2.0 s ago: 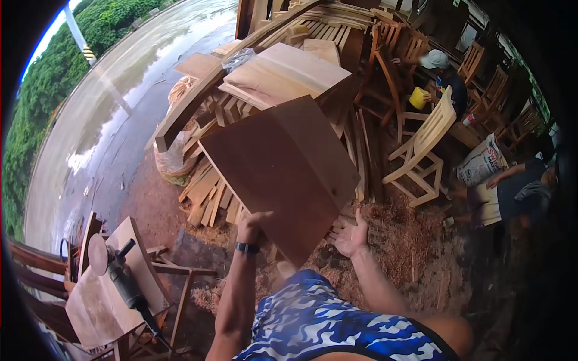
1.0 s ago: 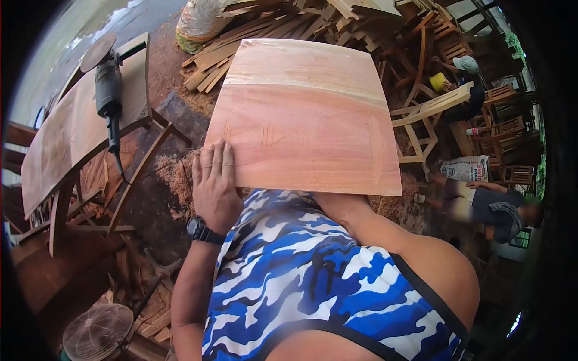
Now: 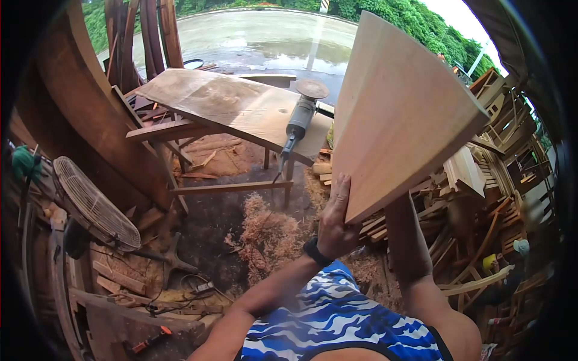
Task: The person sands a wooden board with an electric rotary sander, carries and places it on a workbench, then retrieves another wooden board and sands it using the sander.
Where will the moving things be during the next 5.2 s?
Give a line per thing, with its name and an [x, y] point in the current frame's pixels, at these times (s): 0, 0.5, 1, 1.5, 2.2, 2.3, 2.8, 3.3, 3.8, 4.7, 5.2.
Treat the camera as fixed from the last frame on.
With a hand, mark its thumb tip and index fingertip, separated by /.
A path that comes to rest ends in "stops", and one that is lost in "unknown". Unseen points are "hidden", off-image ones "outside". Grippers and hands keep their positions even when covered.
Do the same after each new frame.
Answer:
pinkish square wooden board: [397, 113] [218, 117] [195, 73] [221, 107] [225, 101] stops
left hand: [355, 214]/[348, 179] [198, 168]/[204, 170] [162, 118]/[175, 100] [185, 124]/[193, 123] [205, 108]/[205, 120] [206, 110]/[205, 123] [202, 113]/[201, 122] [198, 106]/[192, 114] [197, 90]/[191, 96] [235, 108]/[230, 100] [328, 113]/[331, 126]
right hand: [405, 129]/[364, 117] [321, 119]/[317, 116] [257, 92]/[241, 93] [280, 79]/[260, 83] [260, 89]/[264, 93] [261, 89]/[265, 94] [253, 98]/[265, 101] [251, 100]/[266, 100] [249, 94]/[254, 101] [288, 107]/[301, 106] [288, 154]/[284, 157]

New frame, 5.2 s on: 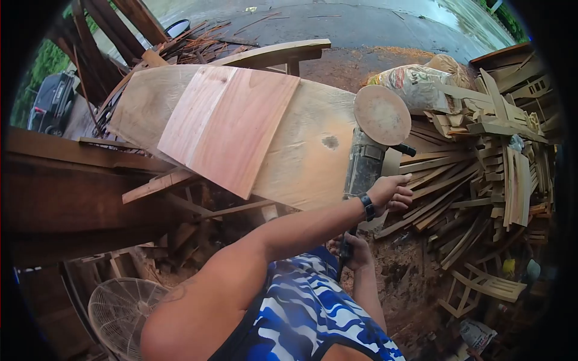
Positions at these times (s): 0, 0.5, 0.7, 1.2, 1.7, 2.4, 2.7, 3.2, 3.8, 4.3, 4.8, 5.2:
electric rotary disc sander: [366, 162] [354, 159] [358, 164] [283, 185] [202, 146] [226, 75] [226, 68] [211, 78] [182, 115] [188, 111] [221, 76] [240, 78]
left hand: [407, 171]/[407, 182] [388, 113]/[394, 123] [376, 104]/[378, 106] [235, 209]/[237, 195] [174, 163]/[172, 158] [200, 79]/[195, 80] [201, 75]/[196, 78] [188, 94]/[183, 99] [163, 139]/[160, 143] [163, 125]/[160, 124] [196, 81]/[192, 81] [210, 81]/[207, 81]
right hand: [345, 232]/[339, 230] [325, 228]/[330, 217] [326, 233]/[330, 227] [323, 254]/[317, 238] [228, 188]/[241, 181] [237, 103]/[254, 104] [244, 94]/[257, 94] [246, 97]/[254, 93] [220, 120]/[227, 112] [215, 136]/[227, 126] [236, 106]/[249, 106] [260, 116]/[274, 116]

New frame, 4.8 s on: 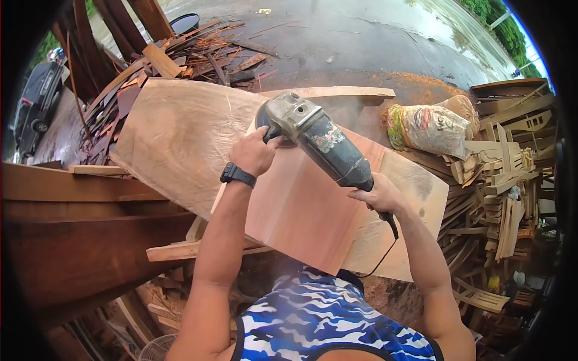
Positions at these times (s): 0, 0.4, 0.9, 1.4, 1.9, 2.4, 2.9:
electric rotary disc sander: [322, 141] [344, 150] [333, 126] [317, 134] [305, 197] [319, 165] [333, 158]
left hand: [281, 136]/[265, 128] [308, 146]/[292, 136] [297, 120]/[283, 120] [277, 137]/[259, 130] [258, 213]/[247, 206] [270, 168]/[258, 165] [288, 157]/[274, 154]
right hand: [351, 194]/[356, 190] [369, 204]/[375, 202] [361, 179]/[370, 178] [353, 184]/[359, 180] [351, 238]/[354, 222] [354, 220]/[358, 208] [365, 212]/[372, 205]

